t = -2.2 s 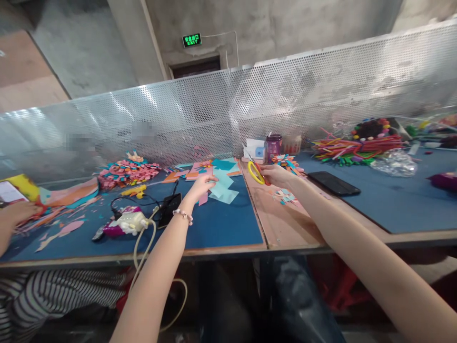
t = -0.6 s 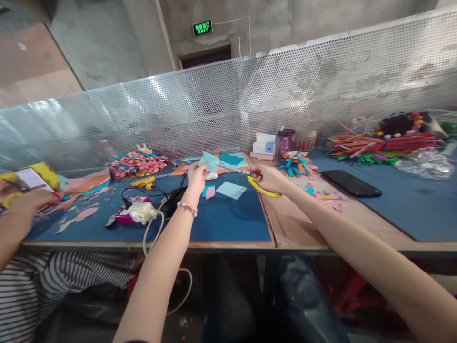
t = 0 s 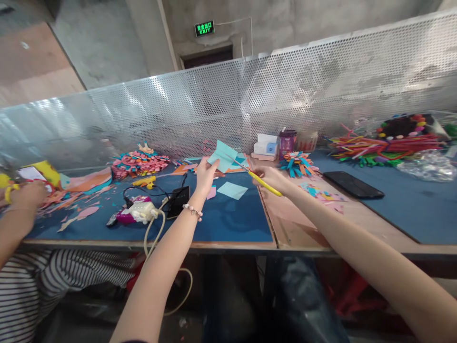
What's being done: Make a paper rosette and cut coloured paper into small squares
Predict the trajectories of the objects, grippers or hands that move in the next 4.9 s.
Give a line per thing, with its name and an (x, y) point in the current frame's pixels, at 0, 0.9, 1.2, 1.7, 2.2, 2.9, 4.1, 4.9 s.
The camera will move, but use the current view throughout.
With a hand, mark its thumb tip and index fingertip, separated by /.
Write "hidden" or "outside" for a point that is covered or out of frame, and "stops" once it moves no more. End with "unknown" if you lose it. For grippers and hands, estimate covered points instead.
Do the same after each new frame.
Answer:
left hand: (220, 160)/(218, 160) (220, 158)/(216, 158) (220, 159)/(217, 157) (220, 158)/(218, 156) (220, 158)/(215, 152) (219, 159)/(215, 152) (218, 158)/(214, 151) (222, 161)/(227, 167)

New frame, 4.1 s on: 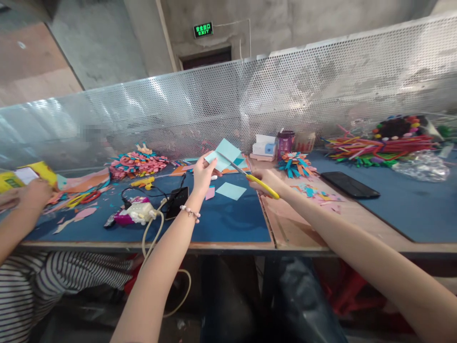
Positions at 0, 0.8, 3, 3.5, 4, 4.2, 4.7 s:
yellow and red handled scissors: (254, 179) (252, 183) (255, 197) stops
light blue paper piece: (224, 155) (225, 157) (221, 170) (223, 171) (221, 175) (218, 175) (218, 197)
left hand: (217, 159)/(213, 152) (220, 161)/(225, 168) (221, 171)/(224, 173) (222, 171)/(225, 175) (218, 175)/(214, 168) (215, 174)/(212, 171) (208, 172)/(205, 175)

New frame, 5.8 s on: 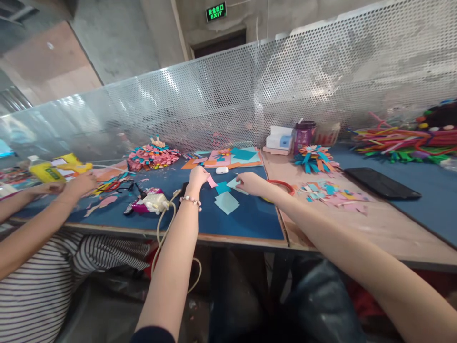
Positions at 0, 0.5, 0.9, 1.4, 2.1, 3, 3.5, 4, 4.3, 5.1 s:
light blue paper rectangle: (236, 185) (233, 184) (233, 183) (241, 170) (234, 169) (237, 173) (239, 172) (240, 172) stops
left hand: (210, 175)/(209, 178) (221, 176)/(219, 178) (224, 178)/(221, 182) (229, 166)/(230, 168) (233, 167)/(234, 163) (237, 171)/(237, 172) (235, 167)/(230, 158) (236, 168)/(233, 160) (237, 169)/(236, 161) (238, 170)/(237, 161)
right hand: (235, 187)/(237, 183) (237, 188)/(241, 188) (239, 187)/(238, 188) (249, 164)/(243, 166) (241, 174)/(238, 164) (242, 174)/(242, 171) (243, 172)/(240, 171) (243, 172)/(240, 171) (240, 175)/(239, 174) (240, 177)/(240, 174)

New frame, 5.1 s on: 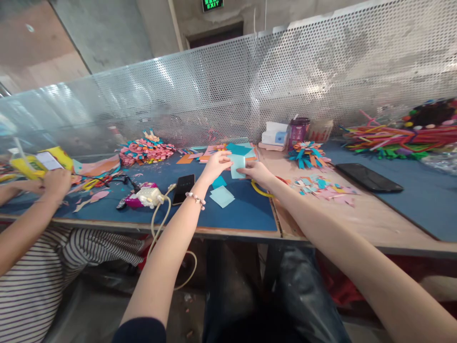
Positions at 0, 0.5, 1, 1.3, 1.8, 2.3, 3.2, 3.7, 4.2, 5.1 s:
left hand: (234, 164)/(233, 155) (234, 163)/(233, 155) (234, 164)/(233, 155) (234, 162)/(232, 155) (234, 162)/(234, 158) (236, 164)/(234, 160) (238, 168)/(235, 166) stops

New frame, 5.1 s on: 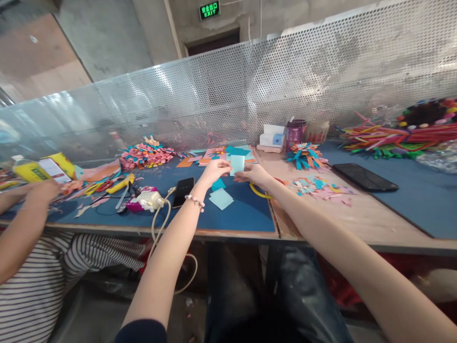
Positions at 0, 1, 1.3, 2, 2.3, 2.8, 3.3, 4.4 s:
right hand: (234, 174)/(235, 172) (235, 174)/(236, 173) (236, 174)/(237, 174) (236, 177)/(238, 179) (236, 176)/(237, 177) (236, 173)/(235, 172) (237, 169)/(238, 170) (238, 166)/(244, 169)

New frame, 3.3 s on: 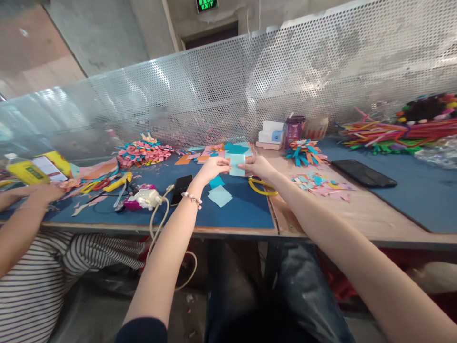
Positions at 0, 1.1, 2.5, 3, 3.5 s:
right hand: (237, 166)/(237, 167) (238, 163)/(243, 166) (231, 170)/(238, 150) (242, 164)/(241, 163) (245, 158)/(245, 153)

